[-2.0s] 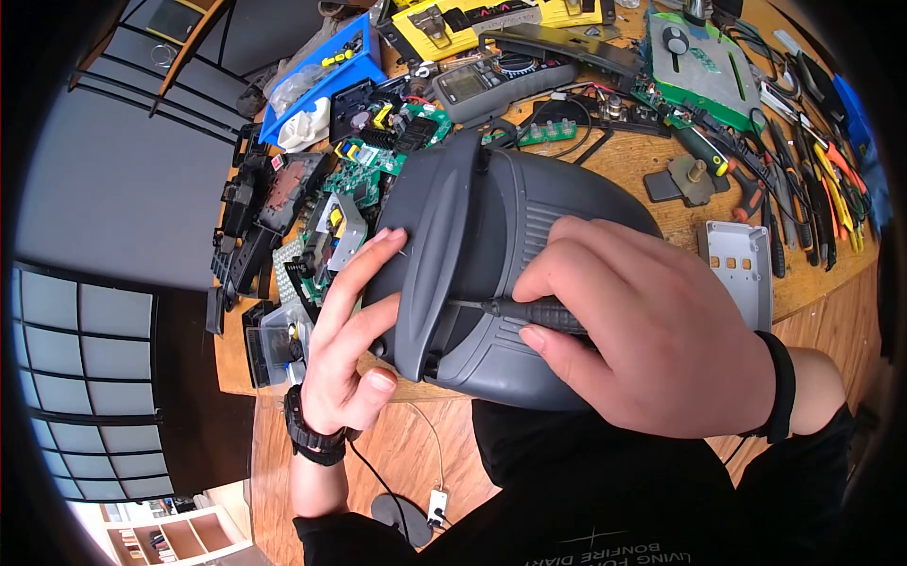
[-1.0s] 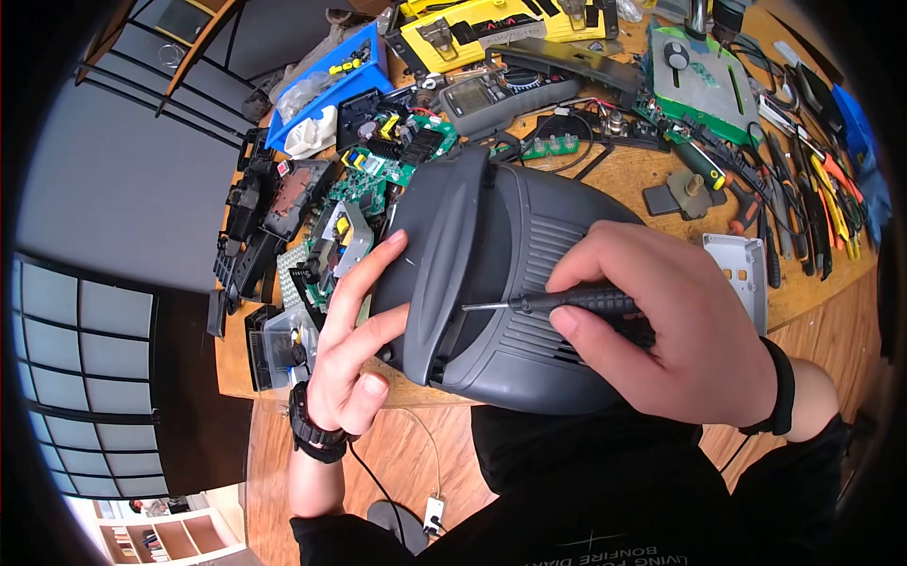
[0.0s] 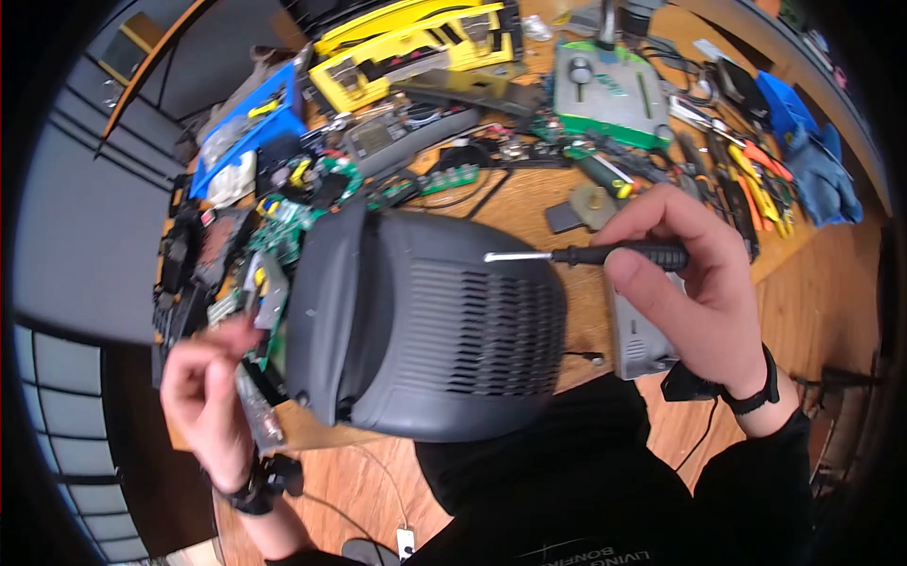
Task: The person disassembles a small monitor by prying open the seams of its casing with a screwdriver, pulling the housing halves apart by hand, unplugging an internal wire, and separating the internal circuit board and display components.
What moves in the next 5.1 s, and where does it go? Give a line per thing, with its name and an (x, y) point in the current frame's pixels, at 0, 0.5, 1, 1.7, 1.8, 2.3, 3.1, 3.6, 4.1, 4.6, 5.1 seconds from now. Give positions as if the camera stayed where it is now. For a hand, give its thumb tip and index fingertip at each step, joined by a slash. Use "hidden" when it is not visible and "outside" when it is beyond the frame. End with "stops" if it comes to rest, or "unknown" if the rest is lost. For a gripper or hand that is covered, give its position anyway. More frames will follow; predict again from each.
dark gray small monitor: (422, 323) (422, 323) (422, 323) (422, 323) (422, 323) (418, 328) (417, 340) (409, 347) (409, 340) (407, 340) (414, 329)
black-handled screwdriver: (592, 255) (731, 197) (781, 214) (729, 231) (691, 243) (436, 260) (411, 264) (391, 257) (403, 251) (406, 252) (392, 260)
left hand: (226, 359)/(228, 362) (612, 448)/(597, 436) (645, 324)/(644, 318) (245, 439)/(272, 312) (220, 348)/(234, 297) (310, 324)/(330, 252) (319, 320)/(334, 255) (323, 325)/(333, 257) (319, 328)/(335, 259) stops
right hand: (610, 272)/(604, 251) (747, 208)/(743, 196) (790, 225)/(787, 215) (763, 237)/(741, 234) (738, 250)/(712, 243) (466, 278)/(472, 237) (437, 295)/(455, 250) (435, 289)/(446, 261) (425, 283)/(426, 233) (420, 284)/(419, 225) (453, 283)/(434, 227)

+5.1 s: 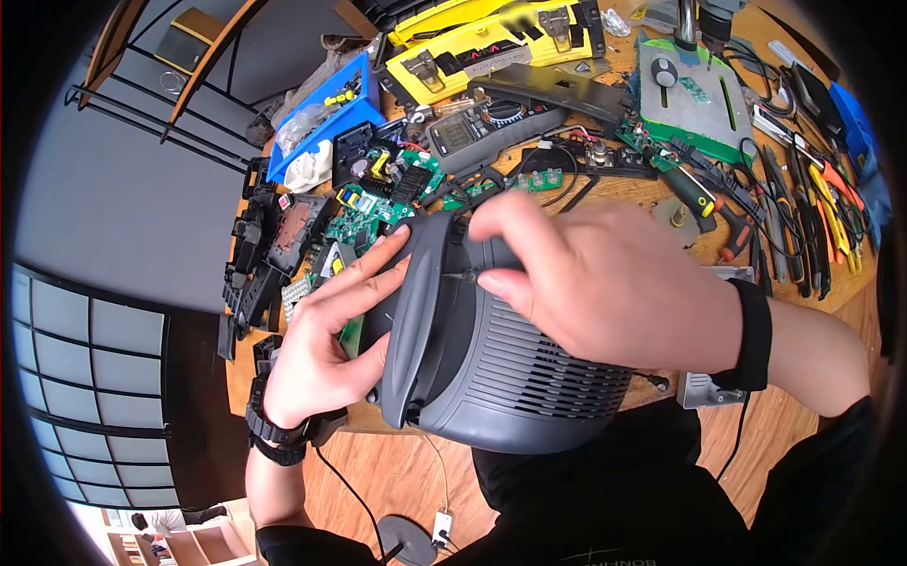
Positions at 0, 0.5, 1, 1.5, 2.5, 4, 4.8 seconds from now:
black-handled screwdriver: (473, 276) (486, 279) (493, 274) (467, 276) (506, 267) (510, 278) (478, 280)
right hand: (532, 304)/(518, 246) (501, 315)/(489, 256) (501, 303)/(486, 232) (530, 300)/(510, 242) (503, 274)/(507, 220) (504, 296)/(492, 221) (528, 290)/(522, 245)

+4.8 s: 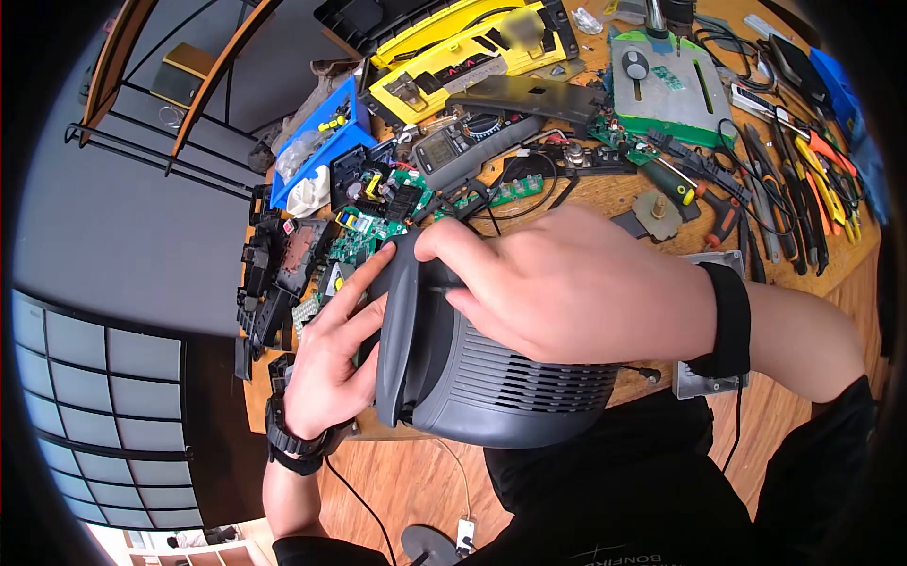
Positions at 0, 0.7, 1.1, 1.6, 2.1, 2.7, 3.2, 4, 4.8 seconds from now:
black-handled screwdriver: (446, 289) (432, 291) (435, 292) (455, 281) (470, 311) (444, 287) (445, 286) (456, 294) (447, 289)
left hand: (392, 338)/(409, 289) (400, 339)/(397, 269) (395, 340)/(400, 269) (401, 336)/(410, 280) (406, 344)/(409, 295) (396, 338)/(398, 275) stops
right hand: (494, 294)/(484, 254) (482, 287)/(475, 237) (468, 290)/(488, 243) (483, 267)/(511, 253) (490, 289)/(518, 273) (478, 296)/(507, 274) (480, 291)/(507, 271) (490, 309)/(499, 279) (483, 301)/(495, 277)

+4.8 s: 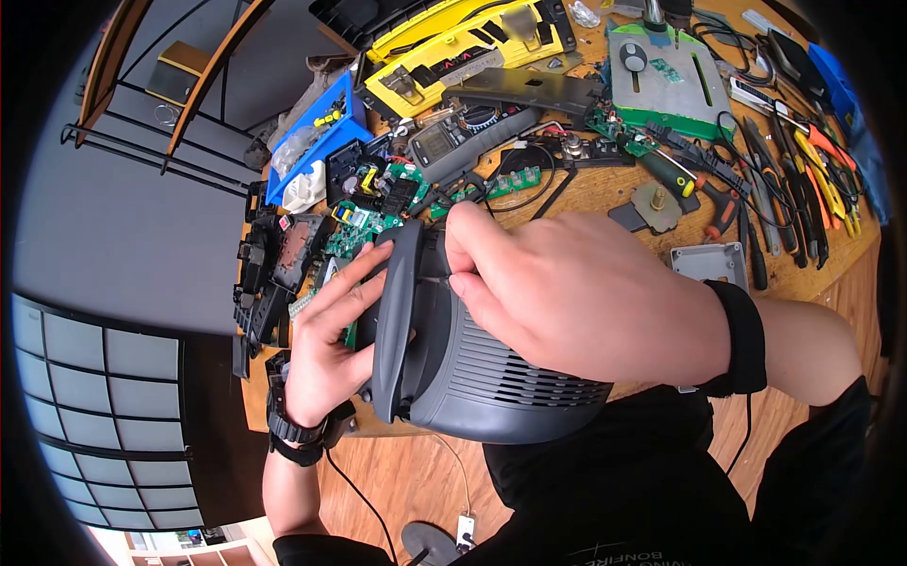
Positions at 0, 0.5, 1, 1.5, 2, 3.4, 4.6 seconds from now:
black-handled screwdriver: (444, 280) (444, 283) (460, 287) (463, 281) (464, 276) (453, 278) (460, 273)
right hand: (481, 292)/(493, 267) (479, 294)/(492, 271) (482, 301)/(484, 262) (482, 303)/(480, 252) (484, 300)/(482, 239) (479, 300)/(480, 258) (478, 294)/(458, 230)

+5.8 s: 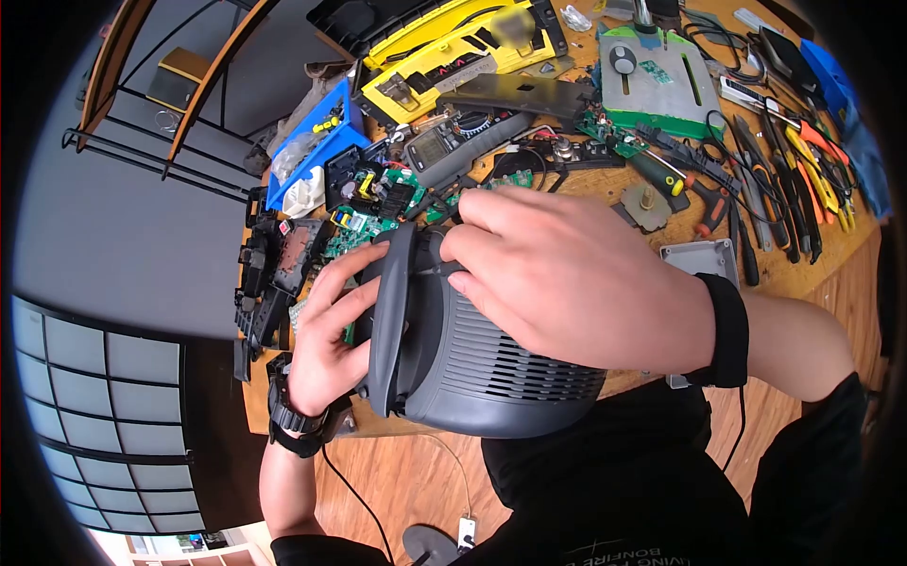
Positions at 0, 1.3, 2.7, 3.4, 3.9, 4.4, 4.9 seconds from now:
dark gray small monitor: (471, 337) (469, 339) (468, 328) (465, 297) stops
black-handled screwdriver: (448, 269) (435, 275) (595, 224) (726, 202) (769, 192) (771, 191) (690, 195)
left hand: (389, 325)/(396, 275) (384, 328)/(392, 274) (389, 287)/(395, 272) (479, 493)/(508, 463) (723, 314)/(730, 298) (746, 392)/(750, 332) (330, 492)/(293, 431)
right hand: (481, 281)/(488, 263) (466, 278)/(492, 268) (629, 198)/(616, 216) (753, 190)/(734, 202) (792, 184)/(773, 191) (793, 187)/(776, 196) (685, 216)/(686, 208)

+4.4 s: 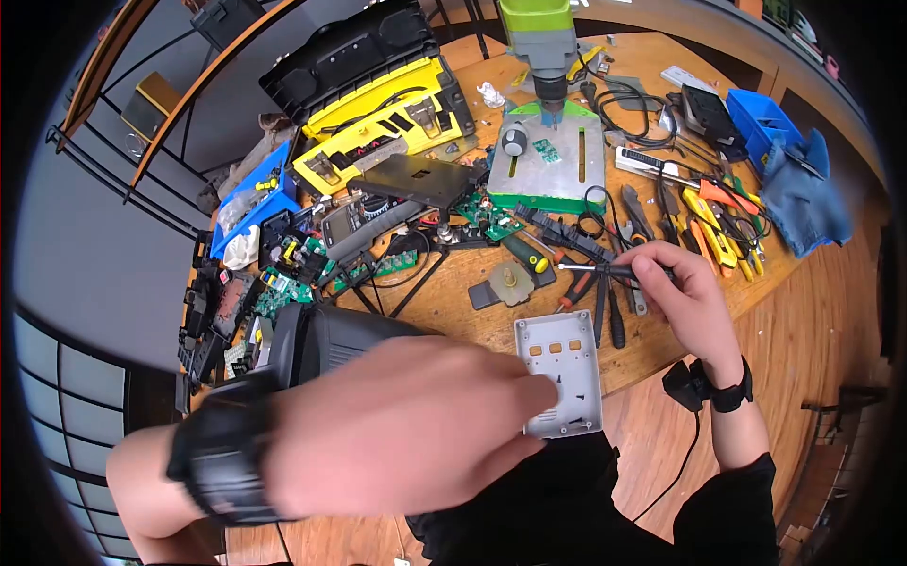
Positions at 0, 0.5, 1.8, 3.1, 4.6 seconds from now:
dark gray small monitor: (347, 337) (347, 337) (292, 385) (299, 388) (305, 384)
black-handled screwdriver: (612, 269) (520, 282) hidden hidden hidden
left hand: (512, 450)/(527, 403) (238, 485)/(216, 440) (292, 446)/(274, 359) (299, 447)/(266, 374) (273, 415)/(239, 358)
right hand: (636, 263)/(620, 272) (512, 300)/(519, 292) (334, 464)/(275, 349) (362, 464)/(301, 361) (371, 439)/(316, 325)

